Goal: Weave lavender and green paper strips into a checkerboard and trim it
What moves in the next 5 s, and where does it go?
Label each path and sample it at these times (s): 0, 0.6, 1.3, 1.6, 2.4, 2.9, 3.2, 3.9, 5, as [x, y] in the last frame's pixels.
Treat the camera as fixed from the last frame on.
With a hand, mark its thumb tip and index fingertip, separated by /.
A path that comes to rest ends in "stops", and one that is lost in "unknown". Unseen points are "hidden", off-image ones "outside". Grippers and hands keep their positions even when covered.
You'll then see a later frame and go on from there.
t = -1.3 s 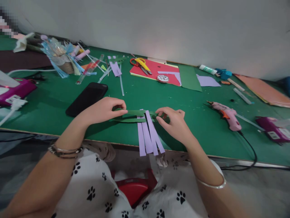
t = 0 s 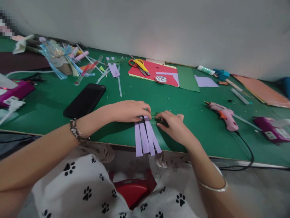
left hand: [140, 119]/[148, 121] [145, 122]/[143, 123] [143, 109]/[143, 113] [142, 109]/[143, 112] [142, 109]/[143, 113] [143, 110]/[143, 114] [151, 110]/[150, 112] [141, 120]/[143, 109] [144, 128]/[145, 111]
right hand: [158, 123]/[155, 121] [162, 124]/[158, 125] [165, 129]/[158, 129] [170, 133]/[164, 135] [156, 149]/[155, 158] [170, 114]/[172, 119] [174, 111]/[173, 106] [173, 122]/[171, 111] [154, 123]/[149, 120]

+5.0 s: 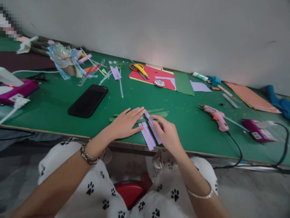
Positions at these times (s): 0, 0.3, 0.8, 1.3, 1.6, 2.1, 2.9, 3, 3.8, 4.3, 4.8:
lavender and green paper strip weave: [146, 122] [146, 122] [145, 122] [144, 121] [144, 122] [144, 122] [144, 121] [144, 122] [148, 124] [149, 128] [145, 122]
left hand: [144, 127]/[145, 112] [144, 126]/[145, 110] [138, 124]/[138, 108] [125, 119]/[123, 115] [125, 118]/[120, 120] [133, 113]/[135, 103] [134, 113]/[135, 100] [134, 114]/[135, 105] [154, 139]/[147, 120] [152, 139]/[148, 125] [153, 140]/[152, 121]
right hand: [153, 122]/[149, 120] [153, 124]/[148, 119] [149, 126]/[146, 122] [150, 124]/[144, 125] [150, 124]/[145, 126] [150, 122]/[147, 118] [154, 110]/[152, 107] [156, 111]/[154, 108] [139, 112]/[133, 107] [125, 113]/[123, 115] [154, 102]/[157, 95]

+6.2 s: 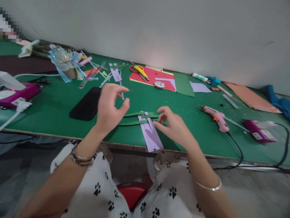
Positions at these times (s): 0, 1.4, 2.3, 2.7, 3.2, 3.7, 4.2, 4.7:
left hand: [128, 100]/[129, 94] [140, 113]/[143, 113] [144, 122]/[147, 116] [145, 124]/[148, 120] [141, 119]/[144, 114] [141, 119]/[145, 109] [133, 126]/[133, 120] [132, 120]/[130, 122]
right hand: [152, 123]/[154, 113] [162, 115]/[157, 116] [164, 109]/[155, 108] [154, 103]/[150, 103] [154, 122]/[147, 118] [153, 130]/[147, 123] [156, 121]/[151, 121] [158, 122]/[153, 121]

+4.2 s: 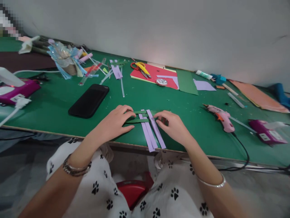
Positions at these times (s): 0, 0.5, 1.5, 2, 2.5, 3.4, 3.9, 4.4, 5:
left hand: [134, 125]/[134, 118] [133, 118]/[131, 120] [157, 110]/[160, 104] [144, 125]/[149, 118] unknown
right hand: [158, 120]/[153, 119] [160, 121]/[155, 119] [164, 123]/[158, 119] [162, 122]/[159, 120] [165, 123]/[164, 129] [167, 124]/[165, 129] [157, 120]/[156, 111] [160, 115]/[159, 113] [166, 116]/[166, 113]

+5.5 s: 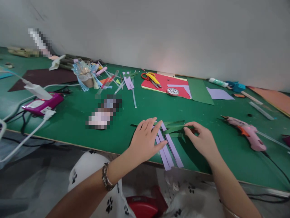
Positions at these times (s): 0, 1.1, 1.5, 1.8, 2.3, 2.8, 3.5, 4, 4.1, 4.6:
left hand: [166, 142]/[161, 124] [172, 139]/[164, 123] [167, 138]/[164, 122] [153, 136]/[154, 121] [138, 123]/[141, 123] [171, 118]/[170, 121] [163, 123]/[178, 113] [163, 133]/[161, 120] [164, 135]/[163, 122] [163, 135]/[164, 126]
right hand: [184, 128]/[183, 130] [184, 131]/[186, 135] [183, 128]/[178, 122] [166, 136]/[160, 123] [163, 139]/[158, 124] [165, 131]/[161, 120] [166, 125]/[163, 124] [170, 123]/[170, 131] [171, 124]/[170, 131] [186, 120]/[189, 106]

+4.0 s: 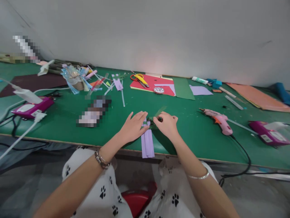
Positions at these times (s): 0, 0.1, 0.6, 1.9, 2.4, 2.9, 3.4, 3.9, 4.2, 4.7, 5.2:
left hand: [148, 127]/[148, 115] [149, 128]/[150, 117] [149, 128]/[151, 120] [144, 129]/[144, 120] [143, 129]/[143, 120] [146, 132]/[144, 119] [139, 131]/[139, 120] [140, 129]/[140, 121] [140, 127]/[140, 121] [142, 130]/[142, 119] [141, 128]/[143, 116]
right hand: [154, 117]/[155, 124] [155, 118]/[155, 124] [165, 113]/[168, 101] [151, 128]/[148, 118] [150, 128]/[147, 119] [150, 125]/[147, 119] [149, 129]/[146, 120] stops

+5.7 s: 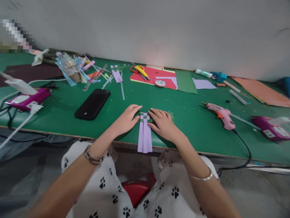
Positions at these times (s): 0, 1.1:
left hand: [140, 116]/[144, 108] [142, 122]/[142, 114]

